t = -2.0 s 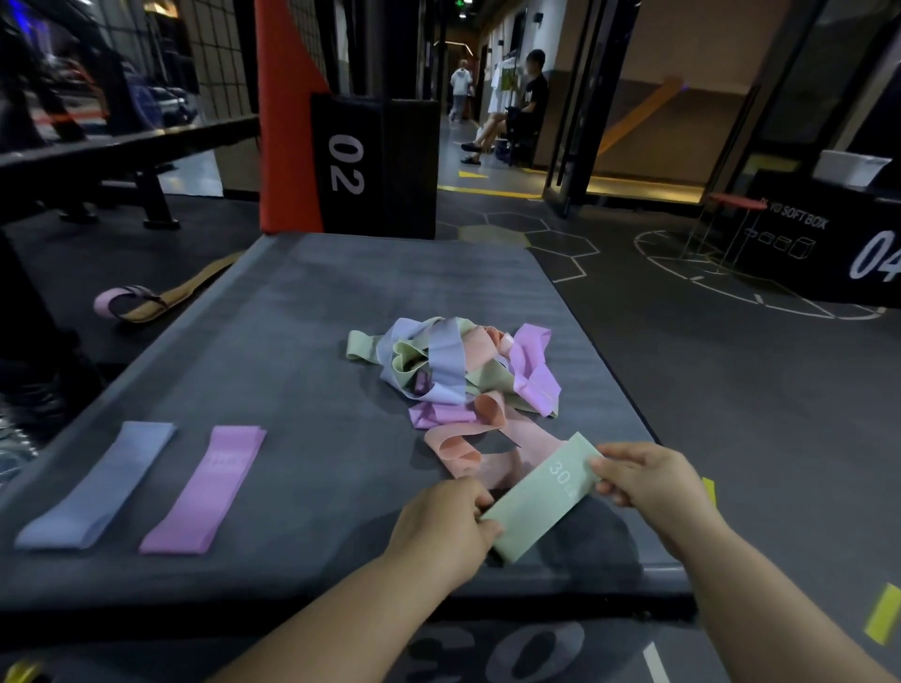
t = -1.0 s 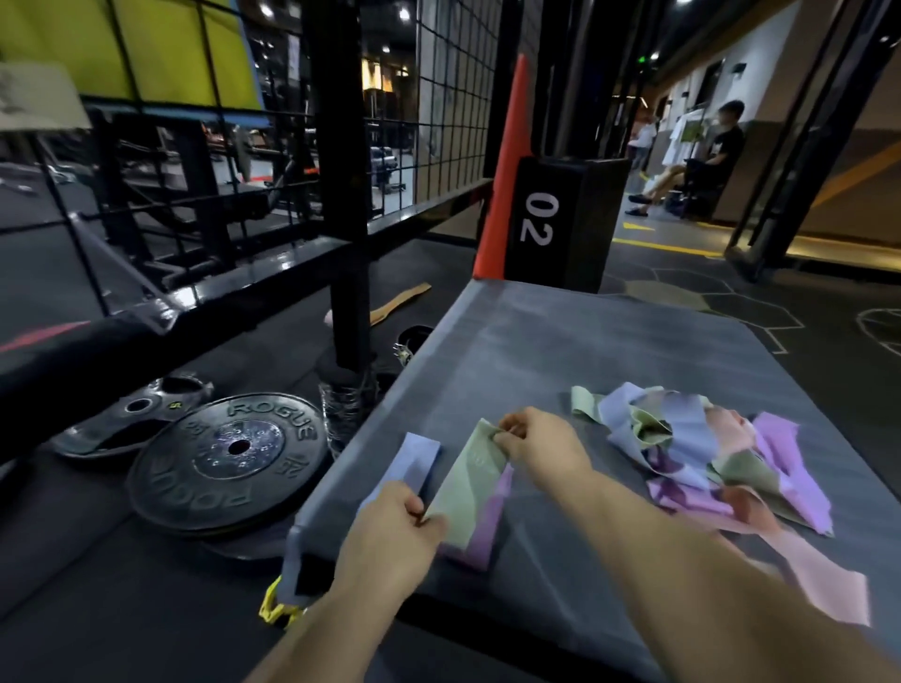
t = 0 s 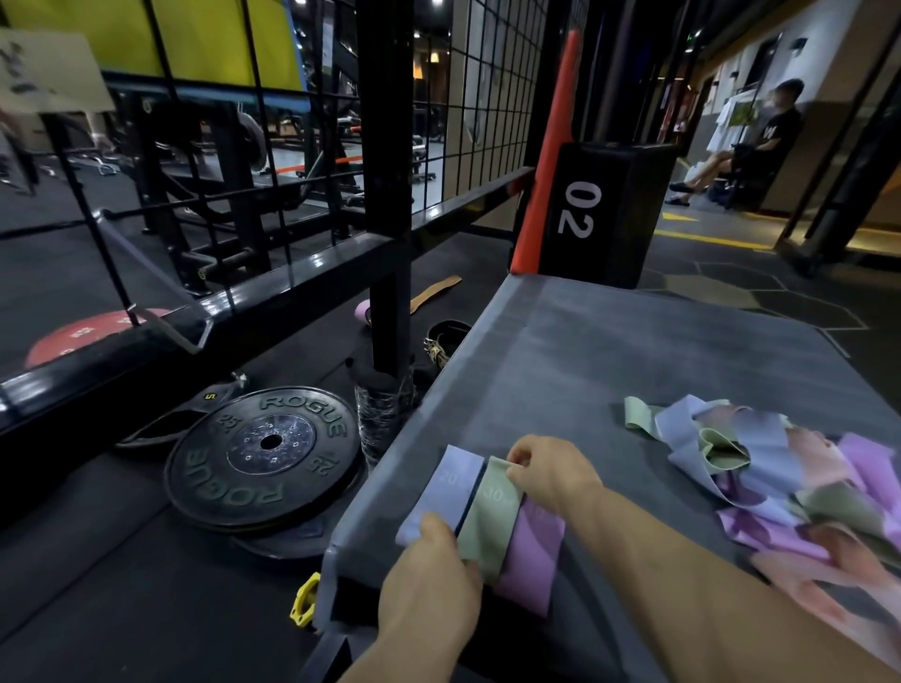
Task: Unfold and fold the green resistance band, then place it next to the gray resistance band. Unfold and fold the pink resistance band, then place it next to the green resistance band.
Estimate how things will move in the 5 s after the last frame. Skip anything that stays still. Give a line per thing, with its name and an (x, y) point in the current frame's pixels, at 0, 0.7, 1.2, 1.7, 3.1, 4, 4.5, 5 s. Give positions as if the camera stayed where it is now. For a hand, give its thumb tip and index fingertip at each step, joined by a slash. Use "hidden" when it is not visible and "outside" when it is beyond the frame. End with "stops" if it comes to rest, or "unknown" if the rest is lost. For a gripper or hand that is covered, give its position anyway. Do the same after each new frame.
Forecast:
pink resistance band: (833, 584) (833, 584) (833, 584) (833, 584) (833, 584) (833, 584) (850, 608) (871, 632)
left hand: (471, 546)/(449, 535) (481, 555)/(463, 543) (476, 554)/(463, 542) (472, 564)/(463, 570) (529, 615)/(502, 578) (699, 583)/(671, 550) (844, 624)/(794, 539) (832, 613)/(819, 563)
right hand: (517, 470)/(508, 469) (520, 478)/(521, 477) (522, 470)/(517, 468) (510, 483)/(502, 454) (527, 504)/(510, 460) (748, 600)/(727, 572) outside outside

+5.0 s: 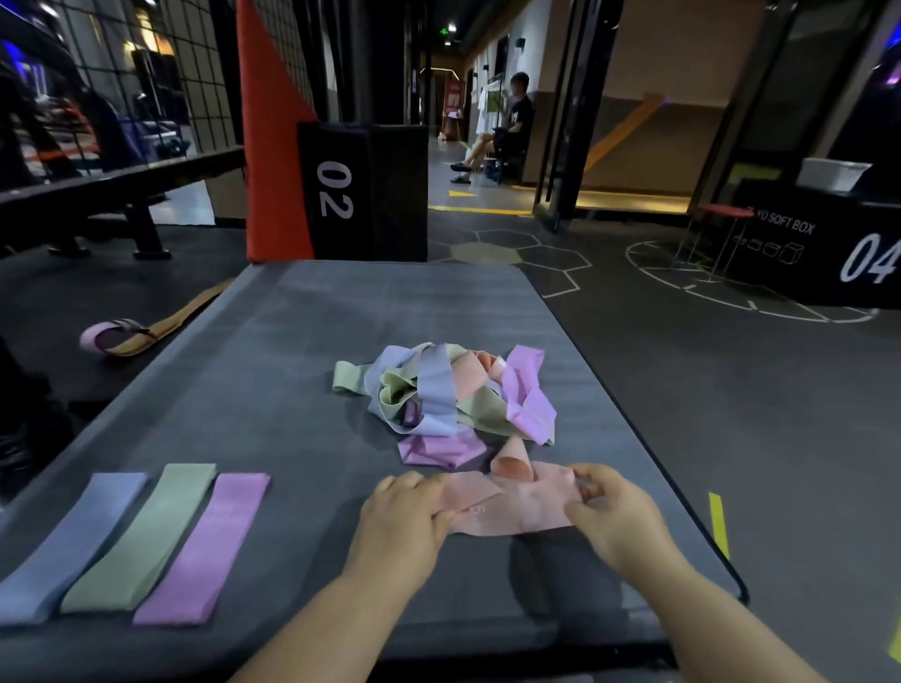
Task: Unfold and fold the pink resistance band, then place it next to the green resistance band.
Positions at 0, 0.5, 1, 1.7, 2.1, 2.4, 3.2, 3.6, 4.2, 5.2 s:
pink resistance band: (512, 496) (507, 507) (499, 523) (493, 518) (499, 501) (502, 498) (495, 514) (490, 528) (491, 498) (476, 528)
left hand: (453, 496)/(452, 458) (406, 515)/(404, 526) (473, 559)/(436, 533) (401, 497)/(390, 475) (384, 497)/(396, 488) (389, 500)/(381, 505) (369, 498)/(350, 507) (364, 517)/(348, 523) (353, 497)/(352, 504) (341, 529)/(322, 511)
right hand: (574, 506)/(565, 472) (609, 527)/(606, 477) (551, 523)/(568, 523) (583, 505)/(593, 514) (615, 500)/(614, 497) (624, 501)/(613, 499) (629, 527)/(614, 517) (625, 520)/(616, 510) (631, 492)/(620, 492) (605, 527)/(604, 502)

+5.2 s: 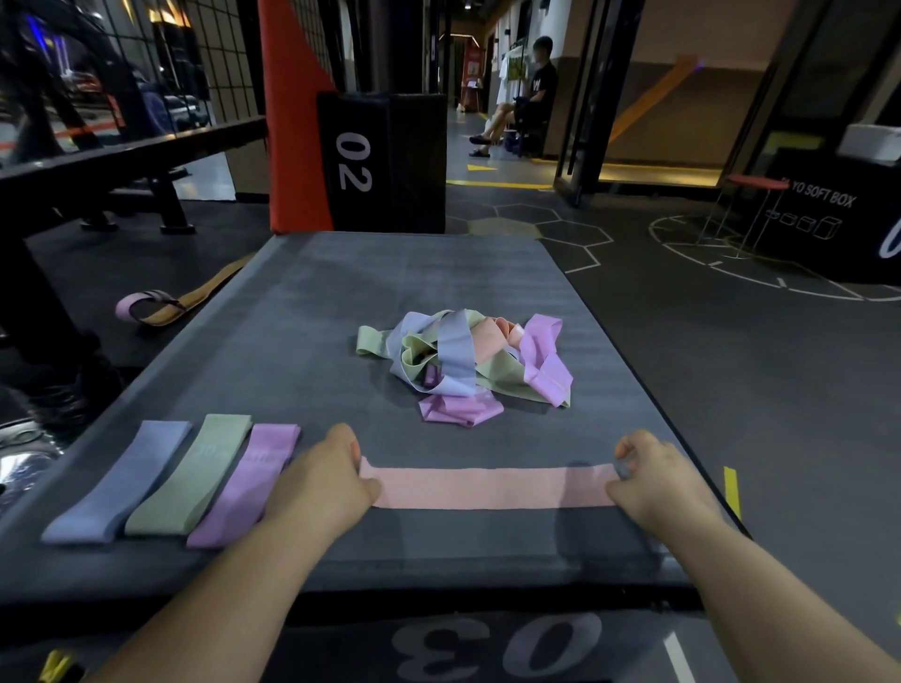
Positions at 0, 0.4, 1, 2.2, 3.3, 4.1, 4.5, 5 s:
pink resistance band: (491, 487) (495, 485) (503, 475) (509, 489) (509, 493) (515, 458) (515, 475) (516, 483)
left hand: (367, 474)/(350, 458) (485, 477)/(455, 444) (498, 494)/(483, 433) (471, 510)/(458, 463) (456, 484)/(447, 466) (457, 466)/(458, 462) (450, 493)/(464, 487) (489, 495)/(493, 469)
right hand: (617, 482)/(617, 459) (494, 464)/(513, 499) (526, 457)/(519, 471) (558, 466)/(564, 465) (556, 470)/(570, 468) (576, 448)/(566, 445) (590, 466)/(563, 459) (565, 464)/(565, 467)

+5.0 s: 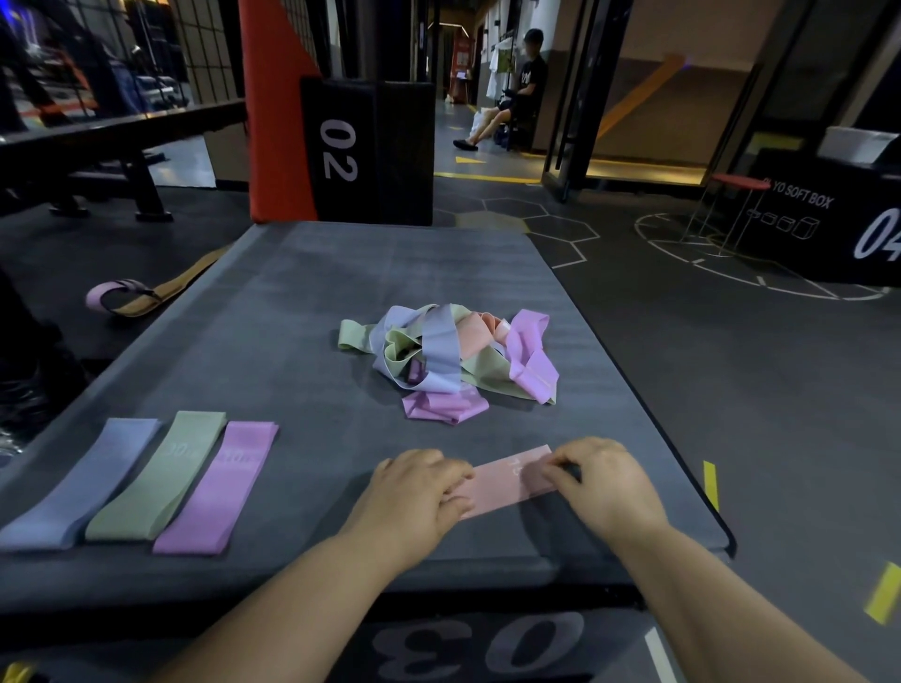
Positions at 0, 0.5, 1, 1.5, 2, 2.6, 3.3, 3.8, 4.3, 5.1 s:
pink resistance band: (500, 482) (500, 482) (503, 481) (496, 484) (496, 480) (422, 486) (298, 480) (295, 481) (293, 479) (303, 479)
left hand: (472, 494)/(476, 468) (463, 503)/(479, 458) (469, 504)/(478, 459) (449, 487)/(447, 459) (445, 489)/(437, 477) (362, 508)/(372, 504) (267, 523)/(261, 511) (269, 522)/(264, 513) (273, 516)/(262, 510) (298, 528)/(299, 516)
right hand: (549, 462)/(550, 466) (555, 476)/(541, 428) (545, 466)/(539, 433) (551, 467)/(556, 433) (547, 465)/(562, 475) (469, 452)/(484, 457) (332, 424)/(338, 412) (325, 428)/(327, 413) (324, 426)/(320, 407) (305, 438)/(309, 407)

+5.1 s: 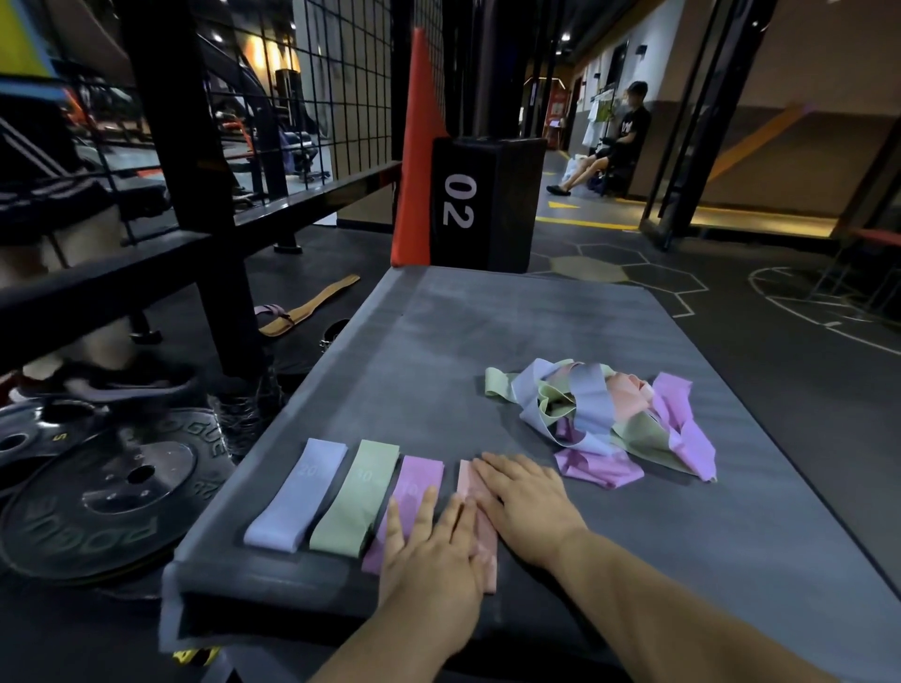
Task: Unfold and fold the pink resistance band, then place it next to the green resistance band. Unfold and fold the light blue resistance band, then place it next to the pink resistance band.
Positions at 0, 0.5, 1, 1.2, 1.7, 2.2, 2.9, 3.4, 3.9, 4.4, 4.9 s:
light blue resistance band: (580, 404) (580, 404) (580, 404) (580, 404) (580, 404) (598, 403) (692, 552) (728, 559) (701, 549) (656, 543) (672, 538)
second pink resistance band: (629, 396) (629, 396) (629, 396) (629, 396) (629, 396) (629, 396) (629, 396) (629, 396) (629, 396) (645, 431) (626, 396)
left hand: (477, 572)/(464, 558) (477, 536)/(469, 484) (476, 540)/(468, 488) (484, 536)/(471, 486) (535, 518)/(523, 488) (582, 509)/(563, 469) (659, 591)/(651, 576) (644, 556)/(613, 549) (627, 537)/(639, 492) (608, 510)/(614, 471) (600, 495)/(587, 466)
right hand: (476, 483)/(472, 452) (477, 485)/(473, 452) (477, 487)/(473, 452) (480, 484)/(474, 450) (587, 443)/(595, 427) (637, 426)/(629, 433) (797, 581)/(793, 579) (856, 557)/(853, 557) (768, 539)/(752, 502) (625, 444)/(635, 443) (634, 352)/(641, 355)

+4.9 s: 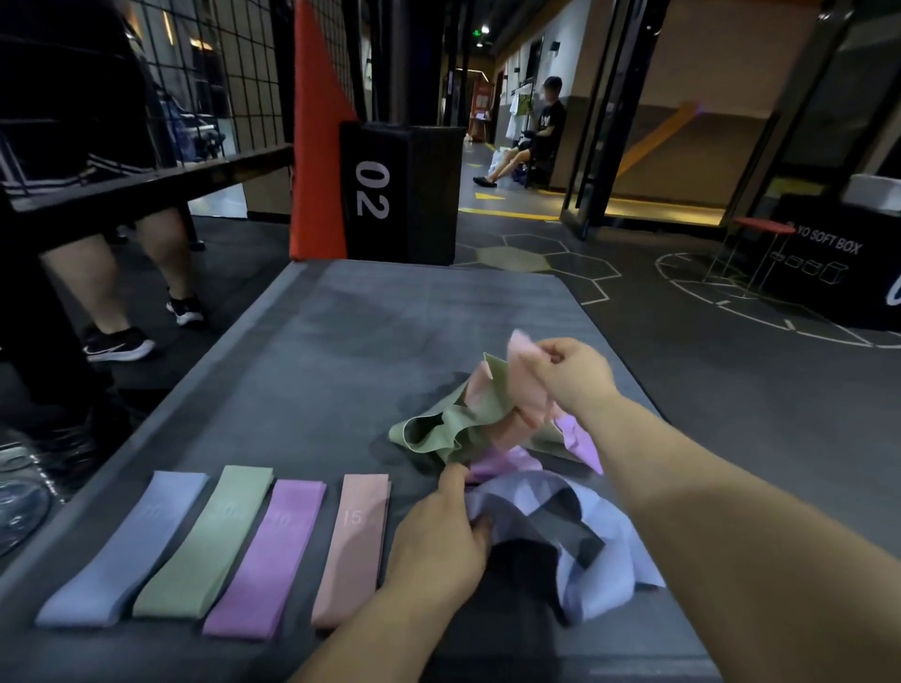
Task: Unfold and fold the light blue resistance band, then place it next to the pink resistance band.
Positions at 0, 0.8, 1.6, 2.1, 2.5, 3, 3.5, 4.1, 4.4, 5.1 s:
light blue resistance band: (563, 538) (573, 558) (592, 557) (575, 570) (578, 573) (586, 572) (606, 554) (588, 567) (606, 560) (618, 566)
second pink resistance band: (521, 390) (516, 410) stops
left hand: (488, 502)/(475, 471) (473, 571)/(459, 552) (469, 524)/(446, 557) (470, 556)/(459, 550) (482, 593)/(469, 542) (465, 521)/(452, 555) (450, 500)/(466, 508) (448, 530)/(467, 525) (538, 545)/(525, 507) (524, 520)/(515, 544)
right hand: (524, 344)/(534, 346) (685, 606)/(679, 603) (745, 546)/(710, 511) (692, 571)/(682, 531) (690, 564)/(693, 549) (705, 535)/(688, 538) (707, 518)/(697, 539) (670, 525)/(708, 565) (693, 533)/(699, 558) (689, 522)/(703, 557)

